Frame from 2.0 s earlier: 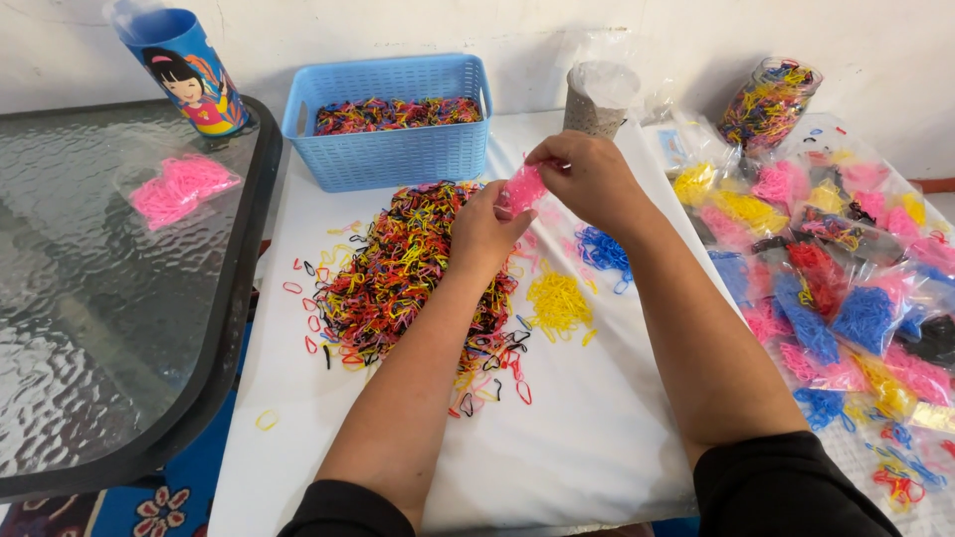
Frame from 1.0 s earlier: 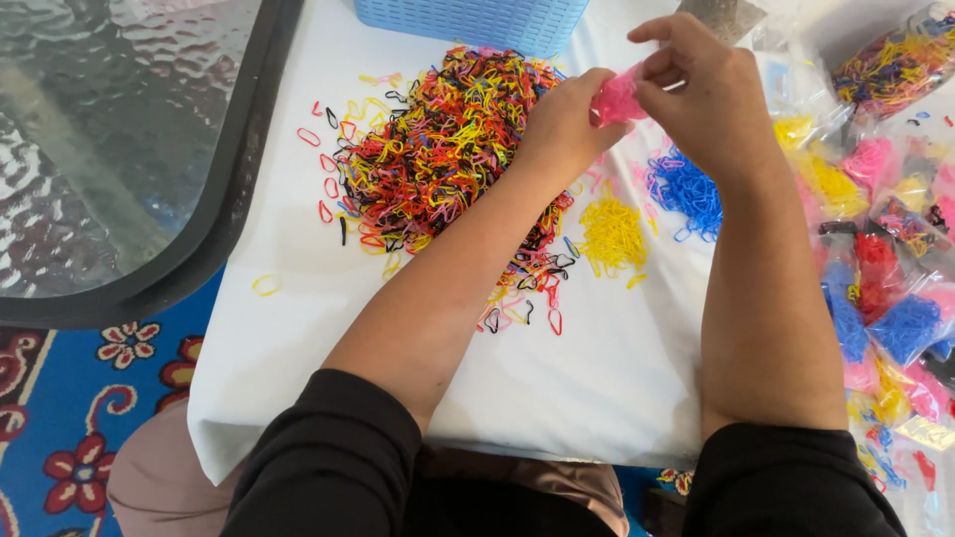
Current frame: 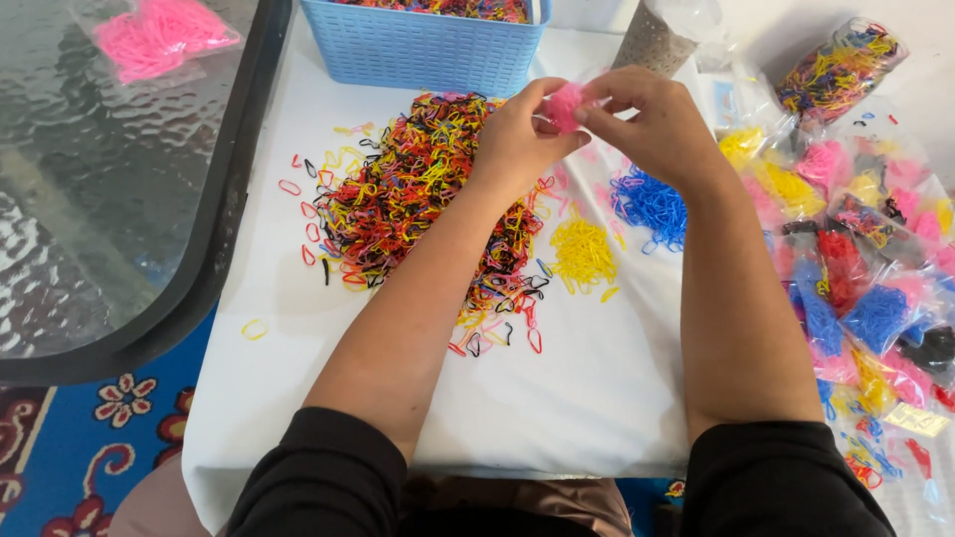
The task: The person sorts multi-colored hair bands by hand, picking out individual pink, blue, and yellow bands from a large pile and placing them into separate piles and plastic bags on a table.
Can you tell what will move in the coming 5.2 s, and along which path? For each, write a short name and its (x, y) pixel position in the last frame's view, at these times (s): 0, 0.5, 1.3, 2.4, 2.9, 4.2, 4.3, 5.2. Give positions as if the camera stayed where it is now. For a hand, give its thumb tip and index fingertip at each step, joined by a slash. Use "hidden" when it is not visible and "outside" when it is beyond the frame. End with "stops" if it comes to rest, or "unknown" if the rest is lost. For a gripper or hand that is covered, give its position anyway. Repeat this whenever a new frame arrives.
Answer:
clear bag of pink hair bands: (564, 106) (592, 107) (577, 109) (555, 97) (557, 98) (573, 123) (576, 121) (579, 111)
small bunch of pink hair bands: (586, 154) (586, 154) (586, 154) (591, 171) (590, 170) (660, 59) (646, 60) hidden
left hand: (588, 140)/(571, 96) (574, 125)/(567, 93) (581, 132)/(579, 119) (555, 124)/(552, 102) (561, 125)/(553, 101) (566, 146)/(567, 126) (569, 145)/(568, 127) (575, 135)/(575, 116)
right hand: (582, 111)/(577, 105) (618, 79)/(625, 79) (616, 76)/(619, 50) (578, 149)/(585, 142) (588, 148)/(580, 154) (652, 67)/(667, 53) (637, 69)/(650, 59) (600, 122)/(600, 91)

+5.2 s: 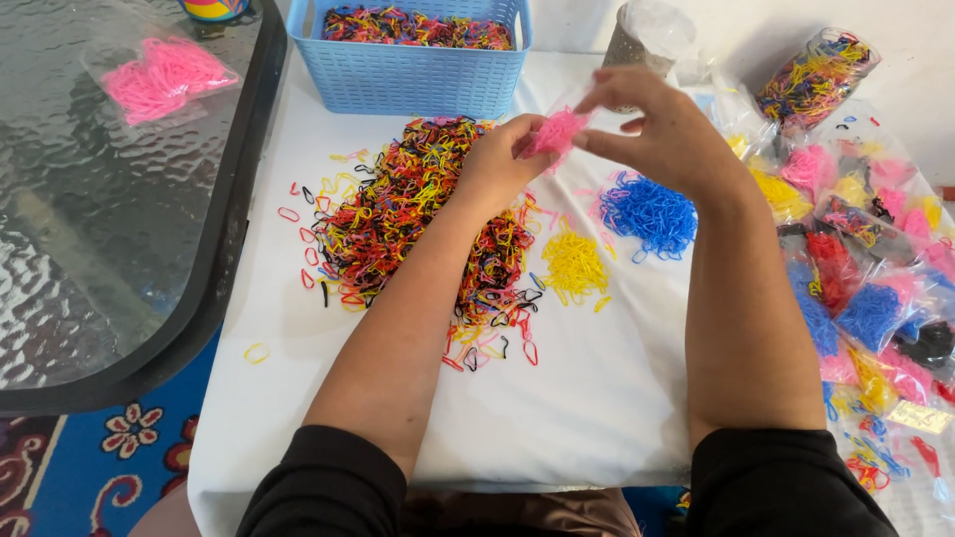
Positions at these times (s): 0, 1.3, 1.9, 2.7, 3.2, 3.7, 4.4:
clear bag of pink hair bands: (560, 131) (566, 125) (557, 109) (555, 101) outside (26, 39) (91, 116)
left hand: (558, 154)/(557, 136) (569, 163)/(570, 136) (575, 126)/(568, 114) (575, 130)/(566, 113) outside (56, 74)/(33, 52) (34, 62)/outside
right hand: (579, 140)/(578, 112) (596, 107)/(582, 105) (579, 92)/(578, 69) (578, 89)/(571, 89) (616, 69)/(605, 55) (629, 67)/(617, 60) (639, 73)/(621, 65)

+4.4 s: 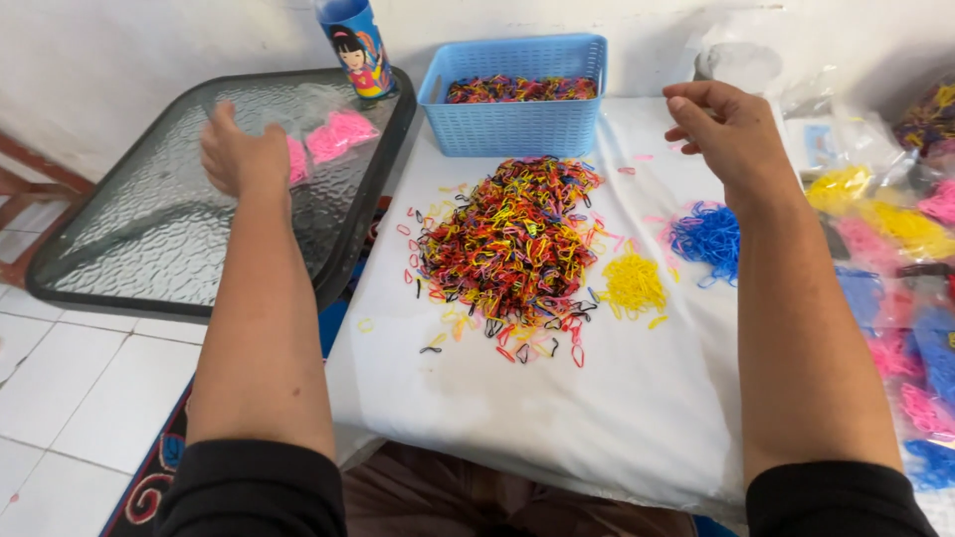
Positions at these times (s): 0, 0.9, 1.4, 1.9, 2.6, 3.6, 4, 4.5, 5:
clear bag of pink hair bands: (293, 158) (285, 183) stops
empty clear plastic bag: hidden (772, 66) (766, 83) (746, 81) (592, 148) (536, 96) (515, 100) (501, 114) (514, 116)
left hand: (269, 127)/(233, 106) (573, 124)/(587, 121) (581, 145)/(600, 144) (599, 155)/(615, 156) (599, 144)/(609, 138) (525, 108)/(543, 98) (507, 104)/(524, 88) (487, 99)/(498, 125) unknown
right hand: (677, 103)/(664, 98) (794, 117)/(808, 79) (784, 111)/(782, 110) (794, 57)/(804, 59) (728, 198)/(731, 193) (676, 204)/(678, 205) (684, 244)/(681, 241) (679, 240)/(671, 232) (724, 234)/(717, 235)

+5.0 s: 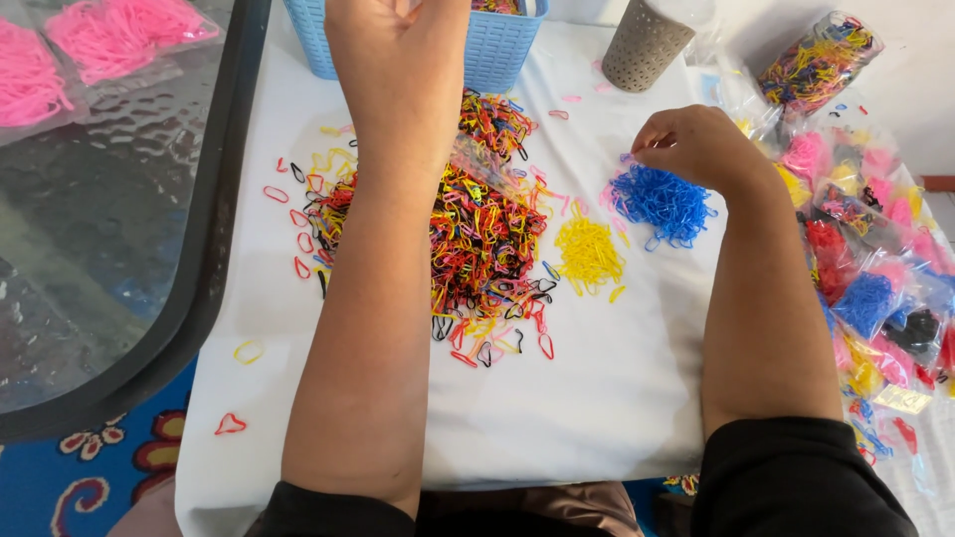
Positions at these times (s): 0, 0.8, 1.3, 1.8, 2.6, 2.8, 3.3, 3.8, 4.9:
right hand: (646, 159)/(637, 159) (615, 177)/(610, 179) (614, 203)/(593, 187) (611, 192)/(601, 197) (622, 221)/(614, 210) (619, 215)/(617, 214) (581, 154)/(567, 150) (571, 137)/(592, 97) (629, 138)/(636, 133)

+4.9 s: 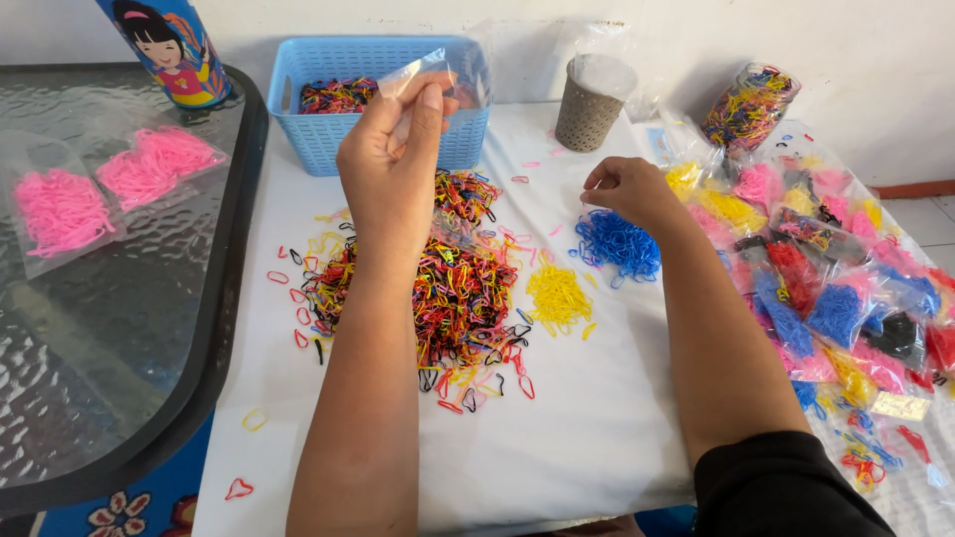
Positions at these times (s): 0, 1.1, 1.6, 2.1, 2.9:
right hand: (586, 198)/(591, 193) (589, 205)/(589, 204) (569, 214)/(570, 215) (560, 228)/(555, 227) (587, 218)/(590, 215)

